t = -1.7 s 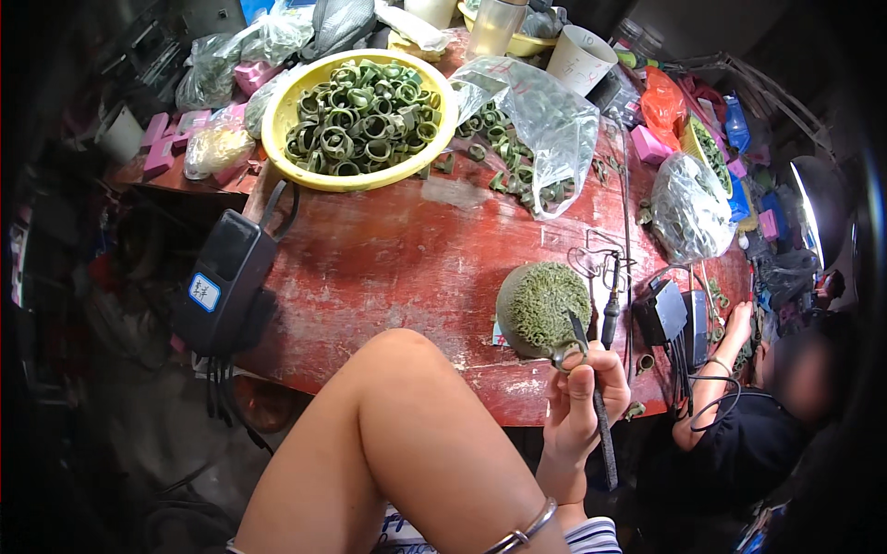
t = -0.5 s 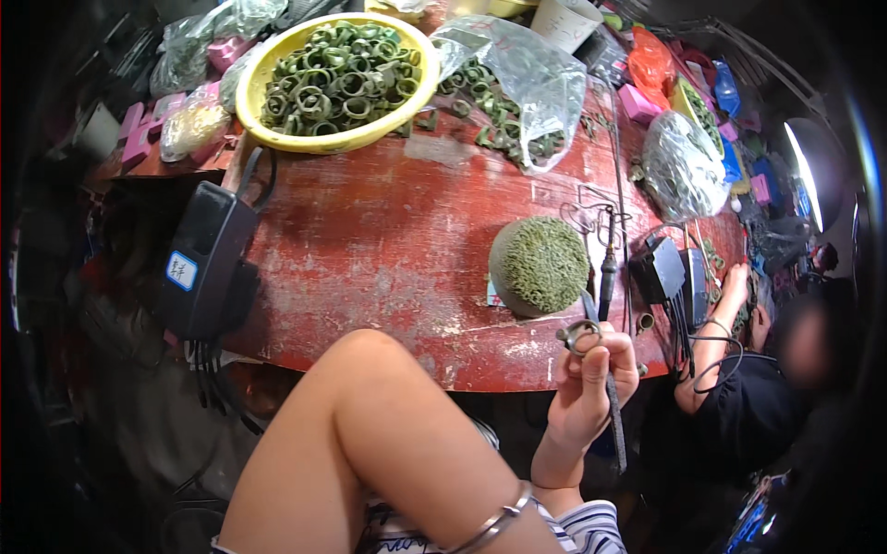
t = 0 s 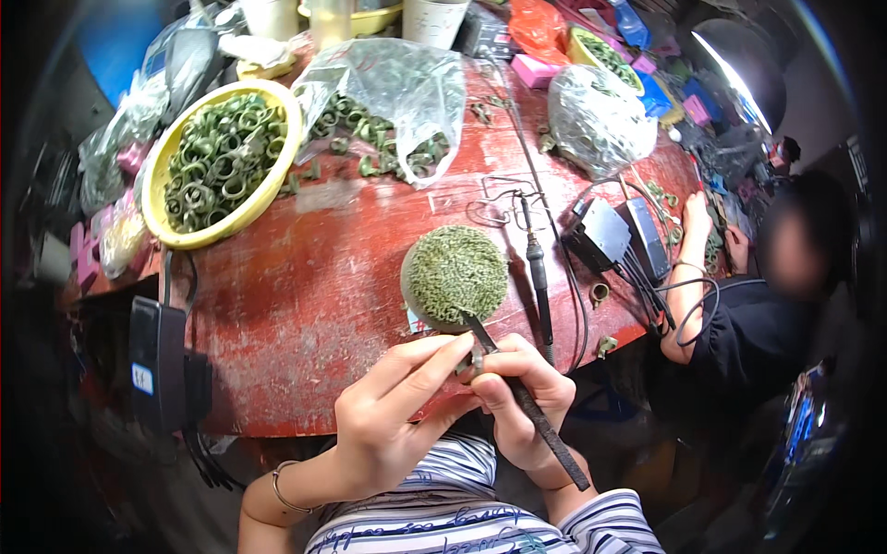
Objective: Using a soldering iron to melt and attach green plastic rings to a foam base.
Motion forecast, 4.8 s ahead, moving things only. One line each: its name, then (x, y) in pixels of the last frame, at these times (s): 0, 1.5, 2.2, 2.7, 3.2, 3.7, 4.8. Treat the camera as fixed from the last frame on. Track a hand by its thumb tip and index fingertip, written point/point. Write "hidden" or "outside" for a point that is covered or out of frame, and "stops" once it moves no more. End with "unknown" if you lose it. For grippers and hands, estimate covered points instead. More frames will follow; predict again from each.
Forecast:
flat metal scraping knife: (523, 396) (507, 394) (465, 431) (465, 429) (465, 428) (475, 427) (503, 416)
black soldering iron: (536, 266) (497, 349) (449, 397) (447, 395) (447, 395) (458, 392) (492, 374)
green plastic ring with stem: (470, 361) (374, 348) (373, 341) (377, 342) stops
left hand: (469, 397)/(470, 339) (389, 363)/(369, 328) (388, 355)/(369, 320) (390, 359)/(371, 321) (390, 360)/(368, 321) (388, 359)/(367, 320) (382, 358)/(378, 334)
right hand: (469, 382)/(474, 367) (473, 366)/(509, 367) (419, 417)/(461, 403) (418, 415)/(456, 400) (417, 415)/(457, 400) (427, 415)/(468, 402) (457, 394)/(500, 389)

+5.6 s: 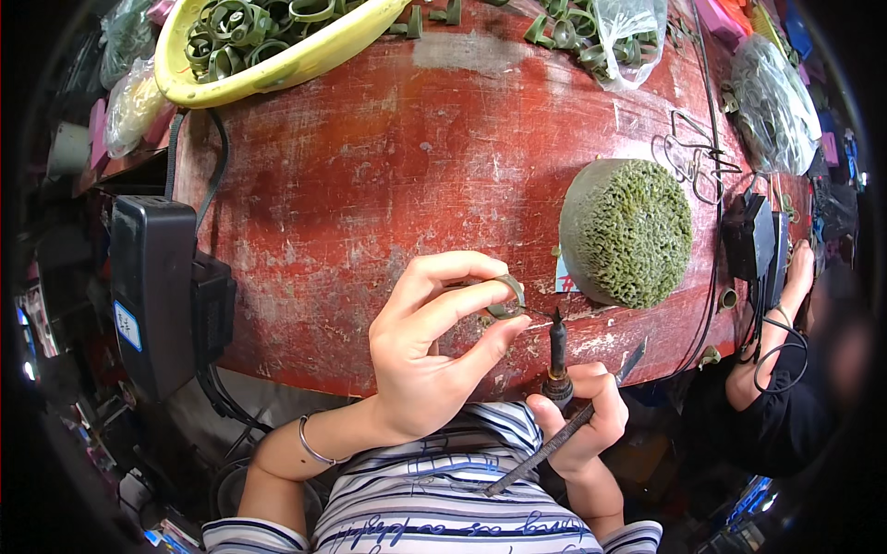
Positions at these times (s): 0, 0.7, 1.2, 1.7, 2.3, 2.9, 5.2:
flat metal scraping knife: (568, 429) (594, 423) (611, 418) (611, 409) (570, 425) stops
black soldering iron: (557, 381) (593, 369) (616, 360) (616, 350) (551, 377) (549, 373) (551, 370)
left hand: (506, 324)/(504, 291) (505, 321)/(503, 287) (506, 322)/(505, 290) (507, 323)/(492, 266) (495, 319)/(499, 260) unknown

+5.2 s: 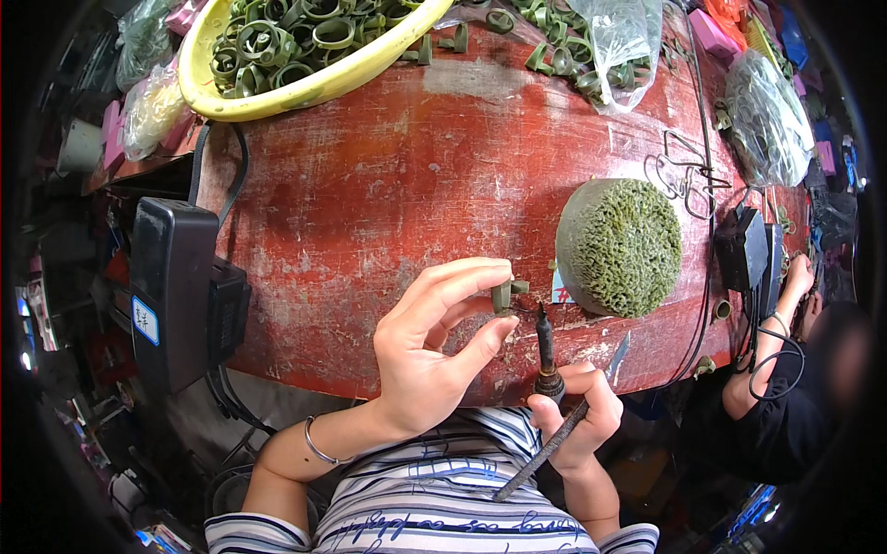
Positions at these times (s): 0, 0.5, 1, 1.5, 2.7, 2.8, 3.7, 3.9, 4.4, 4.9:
flat metal scraping knife: (568, 425) (603, 418) (603, 412) (572, 428) (567, 424) (567, 424) (570, 425) (570, 424) (572, 423) (669, 382)
black soldering iron: (549, 377) (604, 365) (606, 354) (548, 384) (543, 378) (543, 377) (547, 375) (548, 375) (550, 374) (680, 309)
green plastic ring with stem: hidden (502, 301) (507, 309) (506, 312) (507, 313) (507, 313) (508, 312) (507, 313) (505, 307) (508, 325)
right hand: (517, 399)/(554, 391) (583, 374)/(608, 386) (576, 369)/(609, 378) (517, 403)/(564, 394) unknown

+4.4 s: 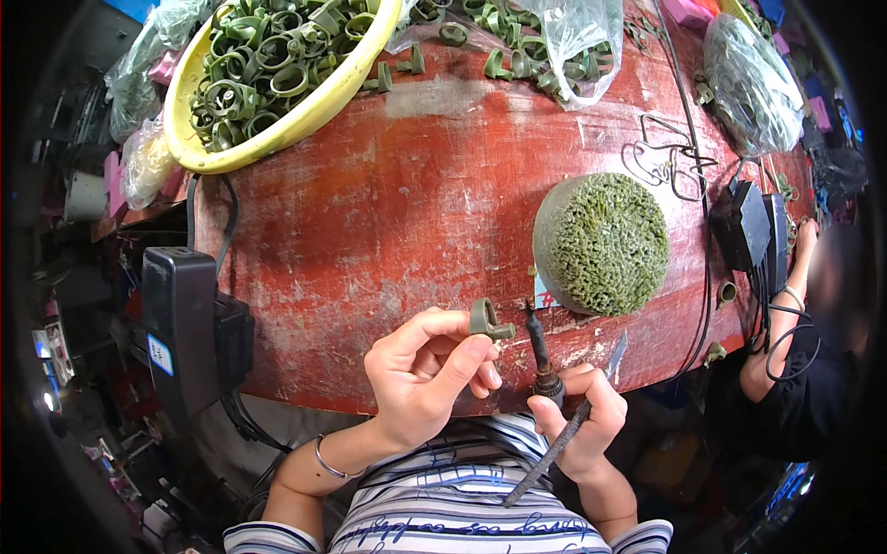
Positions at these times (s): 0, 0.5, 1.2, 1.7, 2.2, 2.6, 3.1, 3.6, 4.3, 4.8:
flat metal scraping knife: (572, 427) (669, 378) (625, 411) (588, 432) (679, 342) (693, 260) (511, 86) outside (495, 71) (535, 279)
black soldering iron: (547, 379) (670, 301) (620, 349) (571, 392) (688, 263) (686, 209) (685, 239) stops
green plastic ring with stem: (485, 320) (490, 336) (523, 355) (508, 328) (488, 323) (461, 309) (448, 318) (464, 318) (455, 329) (341, 297)
handful of green plastic rings: (523, 46) (523, 46) (523, 46) (523, 46) (523, 46) (523, 46) (523, 46) (529, 15) (497, 79) (445, 205)
left hand: (479, 343)/(482, 323) (477, 354)/(490, 333) (508, 378)/(513, 325) (502, 354)/(499, 304) (489, 352)/(468, 316) (466, 330)/(484, 330) (467, 326)/(493, 328) (488, 332)/(509, 326) (488, 336)/(509, 331) (391, 301)/(401, 278)
right hand: (518, 401)/(560, 396) (654, 315)/(669, 332) (593, 371)/(627, 376) (531, 410)/(582, 396) (664, 281)/(685, 296) (690, 211)/(705, 223) (491, 57)/(505, 32) outside (474, 45)/(466, 27) (481, 232)/(478, 188)

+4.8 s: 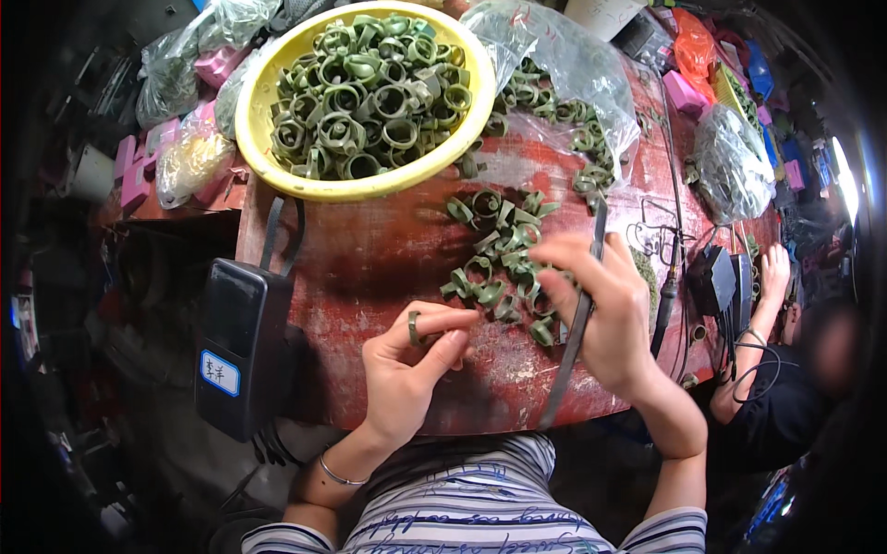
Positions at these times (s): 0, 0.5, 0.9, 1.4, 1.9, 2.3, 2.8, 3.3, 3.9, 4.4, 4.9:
flat metal scraping knife: (579, 319) (555, 363) (595, 404) (638, 399) (662, 410) (654, 422) (631, 441) (703, 391) (707, 399) (675, 410) (662, 420)
green plastic ring with stem: (414, 328) (433, 333) (490, 350) (489, 328) (514, 340) (516, 359) (513, 352) (505, 343) (521, 342) (531, 353) (537, 355)
green plastic ring with stem: (543, 331) (507, 337) (551, 358) (548, 357) (569, 365) (572, 378) (569, 378) (570, 364) (583, 368) (588, 377) (590, 380)
left hand: (460, 334)/(471, 316) (491, 346)/(486, 309) (542, 391)/(542, 332) (554, 388)/(543, 328) (579, 391)/(571, 341) (575, 403)/(572, 361) (579, 404)/(565, 359) (569, 393)/(572, 338) (588, 399)/(588, 342) (590, 408)/(594, 354) (595, 412)/(597, 358)
right hand: (542, 284)/(543, 253) (512, 351)/(531, 338) (537, 377)/(554, 373) (629, 402)/(606, 352) (615, 408)/(617, 377) (631, 453)/(609, 404) (591, 472)/(586, 434) (728, 321)/(708, 299) (738, 381)/(692, 312) (624, 412)/(620, 381) (604, 404)/(621, 376)

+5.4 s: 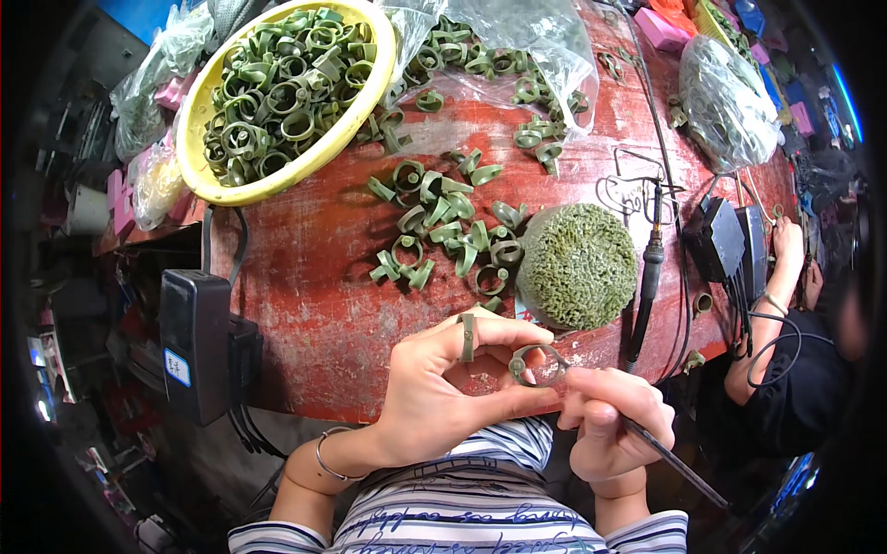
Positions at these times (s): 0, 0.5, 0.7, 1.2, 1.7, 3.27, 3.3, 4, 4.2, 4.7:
flat metal scraping knife: (631, 425) (631, 436) (640, 442) (606, 442) (573, 360) (638, 455) (636, 460) (630, 485) (616, 493) (622, 498)
green plastic ring with stem: (467, 337) (463, 333) (460, 329) (477, 354) (421, 325) (421, 347) (422, 348) (440, 364) (444, 363) (456, 362)
green plastic ring with stem: (536, 366) (537, 367) (534, 358) (548, 389) (457, 343) (425, 384) (426, 385) (437, 396) (441, 394) (449, 394)
green plastic ring with stem: (489, 305) hidden hidden hidden hidden (492, 369) (494, 370) (513, 385) (515, 383) (524, 383)
left hand: (545, 399)/(544, 335) (551, 409)/(549, 334) (548, 405)/(547, 335) (555, 438)/(569, 364) (463, 369)/(487, 314) (488, 406)/(519, 330) (489, 409)/(521, 333) (516, 417)/(534, 357) (522, 414)/(538, 361) (523, 412)/(546, 364)
right hand: (574, 401)/(576, 367) (583, 418)/(570, 386) (601, 418)/(591, 386) (551, 412)/(563, 394) (540, 307)/(544, 285) (560, 424)/(566, 378) (554, 441)/(556, 398) (547, 457)/(558, 410) (539, 464)/(550, 419) (537, 465)/(556, 423)

